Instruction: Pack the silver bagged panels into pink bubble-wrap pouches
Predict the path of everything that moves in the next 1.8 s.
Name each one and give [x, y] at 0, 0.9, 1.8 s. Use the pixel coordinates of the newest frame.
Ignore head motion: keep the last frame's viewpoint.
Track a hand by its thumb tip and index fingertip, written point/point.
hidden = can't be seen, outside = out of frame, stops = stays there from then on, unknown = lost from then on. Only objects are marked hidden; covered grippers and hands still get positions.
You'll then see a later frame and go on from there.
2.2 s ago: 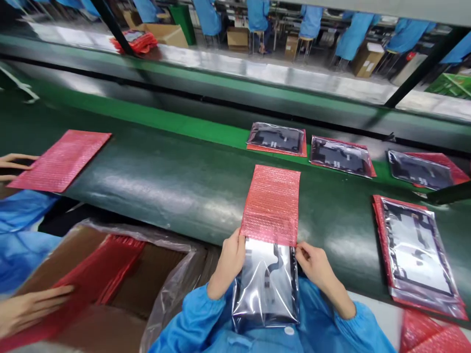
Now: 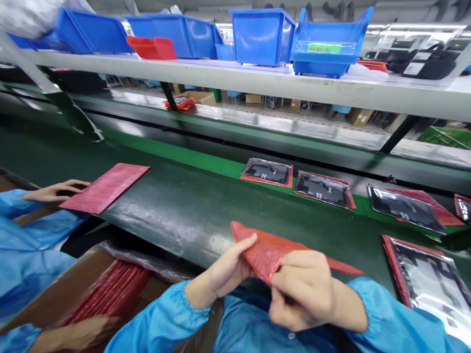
pink bubble-wrap pouch: [276, 253] [194, 214] [194, 214]
silver bagged panel: [266, 172] [261, 172] [284, 248]
pink bubble-wrap pouch: [290, 178] [264, 183] [261, 269]
left hand: [258, 233]/[275, 248] [205, 250]/[201, 265] [246, 227]/[256, 226]
right hand: [278, 286]/[276, 302] [277, 178]/[279, 181] [309, 289]/[304, 278]

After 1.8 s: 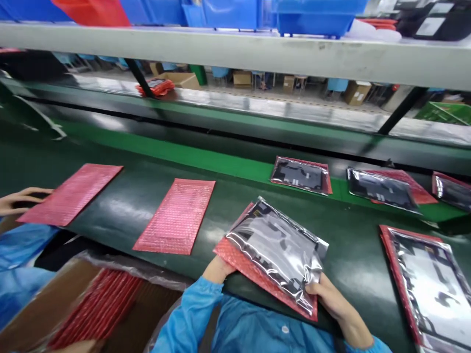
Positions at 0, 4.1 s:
silver bagged panel: [278, 247] [292, 280]
pink bubble-wrap pouch: [254, 273] [247, 208]
left hand: [237, 226]/[249, 224] [252, 243]/[252, 236]
right hand: [305, 287]/[300, 275] [323, 281]/[312, 275]

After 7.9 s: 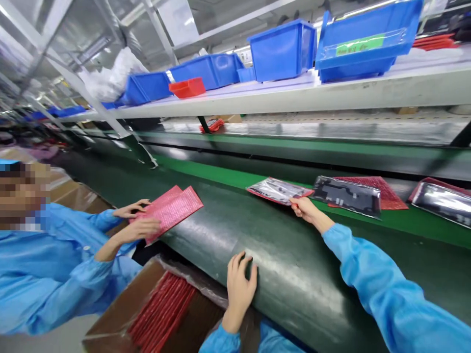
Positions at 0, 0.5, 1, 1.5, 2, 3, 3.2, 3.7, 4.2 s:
silver bagged panel: [278, 190] [339, 276] [410, 289] [404, 305] [367, 339] [349, 291] [350, 284] [353, 298] outside
pink bubble-wrap pouch: [303, 194] [334, 300] [261, 223] [266, 232] [270, 240] [276, 235] [277, 235] [285, 245] [311, 255]
right hand: [287, 197]/[289, 206] [378, 314]/[387, 352] [465, 335]/[469, 343] [446, 329]/[443, 326] [425, 344]/[415, 343] [378, 292]/[377, 302] [386, 286]/[387, 297] [384, 310]/[376, 309] [351, 293]/[346, 289]

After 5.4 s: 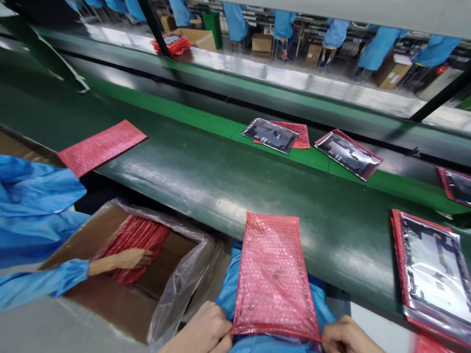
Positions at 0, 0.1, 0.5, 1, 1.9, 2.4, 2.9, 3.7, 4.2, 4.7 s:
silver bagged panel: [274, 286] [279, 334] hidden hidden hidden hidden hidden hidden hidden hidden
pink bubble-wrap pouch: [274, 275] [276, 271] [280, 225] [204, 165] [200, 162] stops
silver bagged panel: [270, 135] [270, 135] [270, 135] [270, 135] [252, 128] [303, 184] [312, 197] [326, 220] [326, 221] [343, 236]
pink bubble-wrap pouch: [297, 134] [297, 134] [297, 134] [297, 134] [297, 134] [297, 134] [276, 118] [278, 119] [322, 158] [315, 171]
left hand: [236, 332]/outside [228, 315]/[217, 337] [198, 186]/[199, 182] [177, 177]/[183, 188] [223, 212]/[220, 227] [239, 157]/[241, 157] [250, 151]/[249, 151] [243, 142]/[240, 141] [273, 201]/[278, 186] [264, 196]/[264, 196]

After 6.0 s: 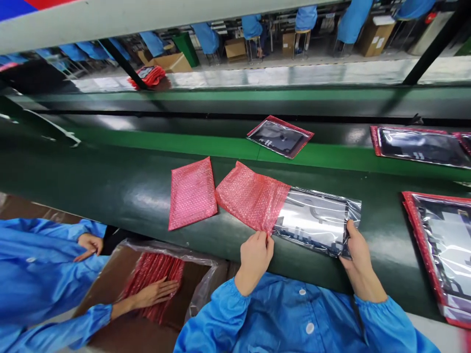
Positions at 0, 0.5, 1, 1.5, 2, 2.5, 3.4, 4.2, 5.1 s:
silver bagged panel: [313, 222] [302, 239] [288, 290] [294, 308] [301, 322] [313, 339] hidden hidden hidden
pink bubble-wrap pouch: [252, 197] [248, 193] [275, 209] [287, 234] [285, 249] [285, 264] [268, 239] [195, 193] [195, 193]
silver bagged panel: [280, 136] [280, 136] [280, 136] [280, 136] [280, 136] [280, 136] [280, 136] [280, 136] [232, 162]
pink bubble-wrap pouch: [289, 126] [289, 126] [289, 126] [289, 126] [289, 126] [289, 126] [289, 126] [289, 126] [249, 148]
left hand: [267, 236]/[269, 245] [257, 221]/[257, 216] [273, 244]/[264, 232] [257, 269]/[265, 276] [257, 304]/[259, 314] [270, 337]/outside [212, 227]/[214, 271] [198, 229]/[183, 218] [223, 228]/[224, 221]
right hand: [345, 219]/[337, 221] [338, 244]/[325, 239] [311, 232]/[305, 237] [323, 282]/[328, 301] [327, 307]/[332, 324] [335, 308]/[347, 333] [338, 208]/[350, 228] [246, 184]/[246, 186] [263, 165]/[266, 176]

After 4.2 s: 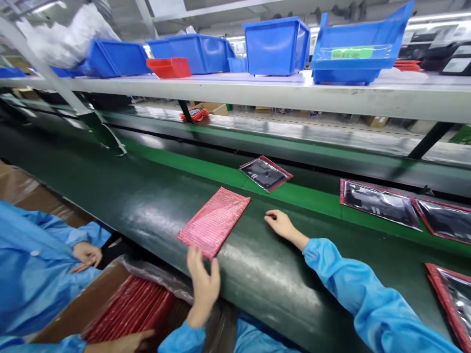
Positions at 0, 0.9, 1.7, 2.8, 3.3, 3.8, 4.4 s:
silver bagged panel: [266, 174] [277, 198] [335, 280] [388, 333] outside [379, 318] [358, 287]
pink bubble-wrap pouch: [277, 167] [291, 189] [357, 257] [299, 232] [302, 231] [302, 232] [288, 233]
left hand: [211, 258]/[200, 243] [233, 263]/[235, 254] [288, 228]/[287, 233] [307, 263]/[301, 261] [305, 259]/[298, 255] [297, 265]/[300, 261] [289, 272]/[289, 277]
right hand: [264, 219]/[263, 221] [283, 203]/[285, 215] [341, 322]/outside [428, 350]/outside outside [407, 318]/[395, 317] [388, 281]/[374, 281]

